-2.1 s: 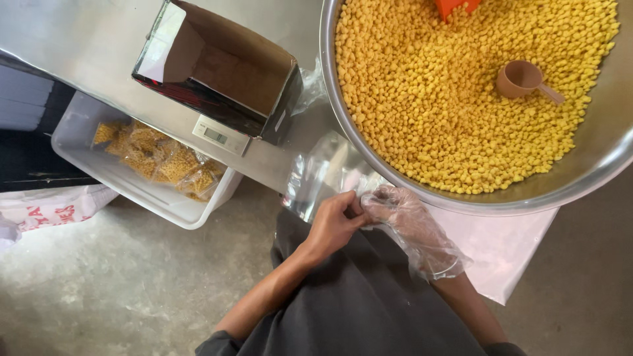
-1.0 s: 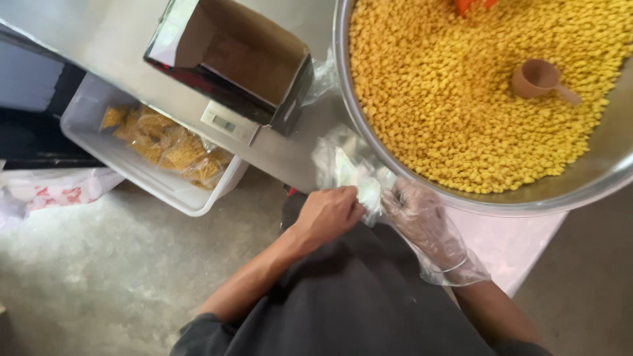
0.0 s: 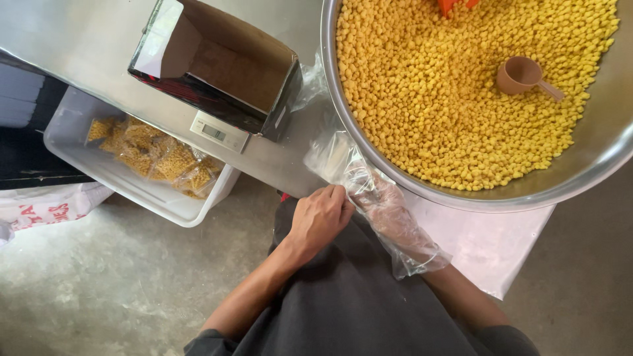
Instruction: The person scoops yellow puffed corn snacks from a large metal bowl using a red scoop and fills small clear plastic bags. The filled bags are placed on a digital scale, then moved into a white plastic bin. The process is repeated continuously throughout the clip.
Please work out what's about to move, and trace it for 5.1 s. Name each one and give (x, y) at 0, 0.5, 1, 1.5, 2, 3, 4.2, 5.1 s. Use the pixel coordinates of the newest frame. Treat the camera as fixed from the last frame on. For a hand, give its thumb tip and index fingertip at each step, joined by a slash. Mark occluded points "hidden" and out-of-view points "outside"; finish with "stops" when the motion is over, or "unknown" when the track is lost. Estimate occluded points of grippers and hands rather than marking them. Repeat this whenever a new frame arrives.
small clear plastic zip bag: (348, 166) (360, 180) (326, 137) (331, 102) (401, 113) (366, 169) (392, 149) (397, 74)
left hand: (349, 199)/(337, 203) (342, 201)/(334, 203) (366, 211)/(357, 206) (433, 250)/(426, 240) (381, 179)/(372, 169) (359, 192)/(396, 151) (401, 173)/(402, 102) (438, 104)/(446, 44)
right hand: (351, 194)/(351, 167) (356, 203)/(368, 161) (358, 183)/(353, 159) (334, 69)/(316, 60) (359, 130)/(384, 90) (373, 175)/(358, 168) (507, 84)/(506, 112) (509, 86)/(493, 98)

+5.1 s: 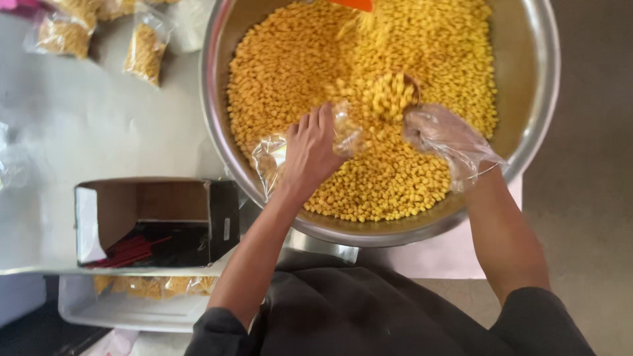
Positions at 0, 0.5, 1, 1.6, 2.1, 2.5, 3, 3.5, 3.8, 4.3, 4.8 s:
small brown measuring scoop: (398, 94) (386, 60) (388, 117) (418, 57) (413, 55) (403, 116) (405, 114) stops
small clear plastic zip bag: (302, 146) (345, 111) (336, 107) (357, 105) (363, 97) (345, 136) (367, 164) (360, 153) (394, 149) (355, 153) (70, 237)
left hand: (352, 152)/(328, 103) (379, 116)/(340, 67) (359, 122)/(319, 70) (380, 119)/(353, 67) (376, 117)/(346, 68) (365, 150)/(323, 107) (372, 151)/(361, 123) (374, 167)/(366, 132) (368, 172)/(361, 116) (286, 262)/(288, 242) (208, 313)/(202, 308)
right hand: (402, 110)/(398, 121) (400, 95)/(440, 44) (398, 110)/(408, 103) (426, 78)/(456, 40) (416, 91)/(456, 55) (396, 120)/(420, 101) (381, 111)/(383, 114) (403, 145)/(410, 115) (416, 147)/(408, 119) (366, 137)/(371, 122) (83, 215)/(86, 212)

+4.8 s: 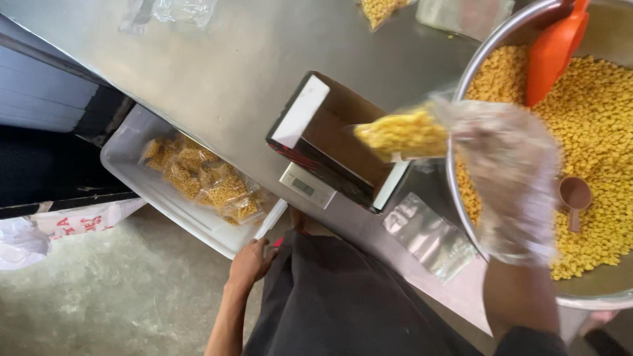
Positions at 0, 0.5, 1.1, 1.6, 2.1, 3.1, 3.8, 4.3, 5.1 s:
small clear plastic zip bag: (410, 133) (358, 134) (360, 128) (360, 128) (360, 128) (390, 201) (418, 208) (406, 206) (387, 207)
left hand: (279, 248)/(268, 240) (261, 229)/(255, 228) (221, 220)/(245, 234) (244, 225)/(242, 241) (241, 232)/(241, 246) (401, 170)/(394, 158) (447, 186)/(442, 179) (428, 183)/(431, 176) (398, 180)/(410, 175)
right hand: (534, 138)/(489, 130) (368, 130)/(373, 127) (451, 145)/(457, 144) (458, 160)/(461, 161) (433, 127)/(435, 123) (453, 188)/(483, 154) (468, 198)/(482, 194) (473, 197)/(484, 193) (468, 208)/(466, 197)

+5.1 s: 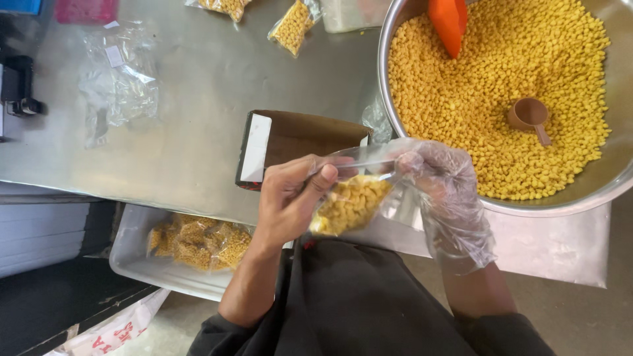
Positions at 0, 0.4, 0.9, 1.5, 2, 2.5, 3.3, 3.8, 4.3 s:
small clear plastic zip bag: (352, 196) (352, 187) (338, 193) (313, 219) (246, 279) (181, 251) hidden hidden hidden
left hand: (334, 169)/(346, 160) (322, 168)/(317, 163) (333, 177)/(327, 170) (263, 191)/(275, 185) (202, 292)/(206, 277) (191, 298)/(149, 285) (455, 227)/(444, 227) (448, 220)/(434, 221) (458, 221)/(432, 201)
right hand: (401, 165)/(395, 158) (389, 169)/(390, 164) (348, 182)/(359, 171) (318, 181)/(322, 175) (239, 255)/(230, 252) (375, 206)/(368, 206) (563, 237)/(548, 239) (512, 239)/(502, 236) (507, 242)/(499, 239)

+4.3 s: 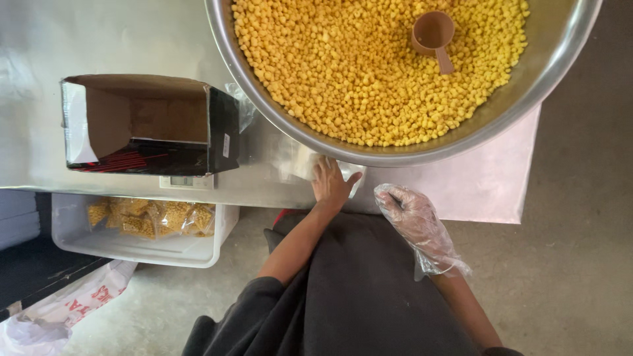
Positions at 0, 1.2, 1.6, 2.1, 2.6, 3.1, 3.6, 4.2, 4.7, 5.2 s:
small brown measuring scoop: (433, 36) (433, 36) (433, 36) (433, 36) (433, 36) (433, 36) (415, 39) (390, 22) outside outside
small clear plastic zip bag: (328, 166) (333, 208) (328, 187) (316, 189) (308, 217) (308, 205) (299, 210) (316, 166) (379, 62) (391, 25)
left hand: (358, 170)/(333, 151) (349, 229)/(340, 228) (354, 211)/(345, 214) (347, 228)/(345, 224) (332, 250)/(348, 203) (332, 240)/(348, 195) (310, 223)/(289, 180) (321, 177)/(296, 103) (409, 62)/(395, 1) (402, 50)/outside
right hand: (378, 194)/(379, 190) (358, 228)/(363, 237) (362, 220)/(363, 214) (333, 186)/(316, 178) (304, 229)/(289, 221) (338, 240)/(327, 227) (404, 42)/(412, 46) (381, 32)/(387, 14) outside outside

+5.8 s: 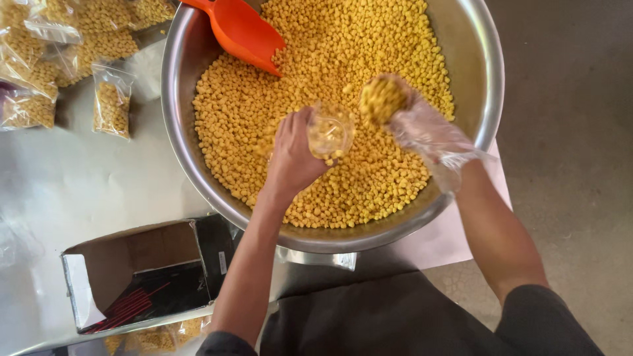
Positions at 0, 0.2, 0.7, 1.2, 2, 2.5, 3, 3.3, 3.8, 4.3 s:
small brown measuring scoop: (386, 97) (387, 77) (364, 83) (377, 135) (387, 109) (383, 116) stops
small clear plastic zip bag: (327, 135) (345, 129) (345, 119) (318, 154) (336, 148) (357, 157) (349, 187) (349, 192) (361, 159) (354, 167)
left hand: (339, 159)/(309, 106) (353, 150)/(329, 105) (356, 145)/(326, 100) (339, 172)/(296, 126) (348, 166)/(312, 124) (346, 198)/(295, 130) (343, 153)/(349, 159) (342, 157)/(352, 167) (360, 161)/(356, 132) (301, 212)/(292, 184)
right hand: (379, 116)/(374, 81) (385, 113)/(403, 57) (381, 109)/(406, 52) (395, 120)/(370, 122) (380, 128)/(414, 75) (373, 164)/(373, 161) (389, 131)/(388, 104) (392, 136)/(388, 123) (393, 164)/(381, 135) (381, 161)/(382, 156)

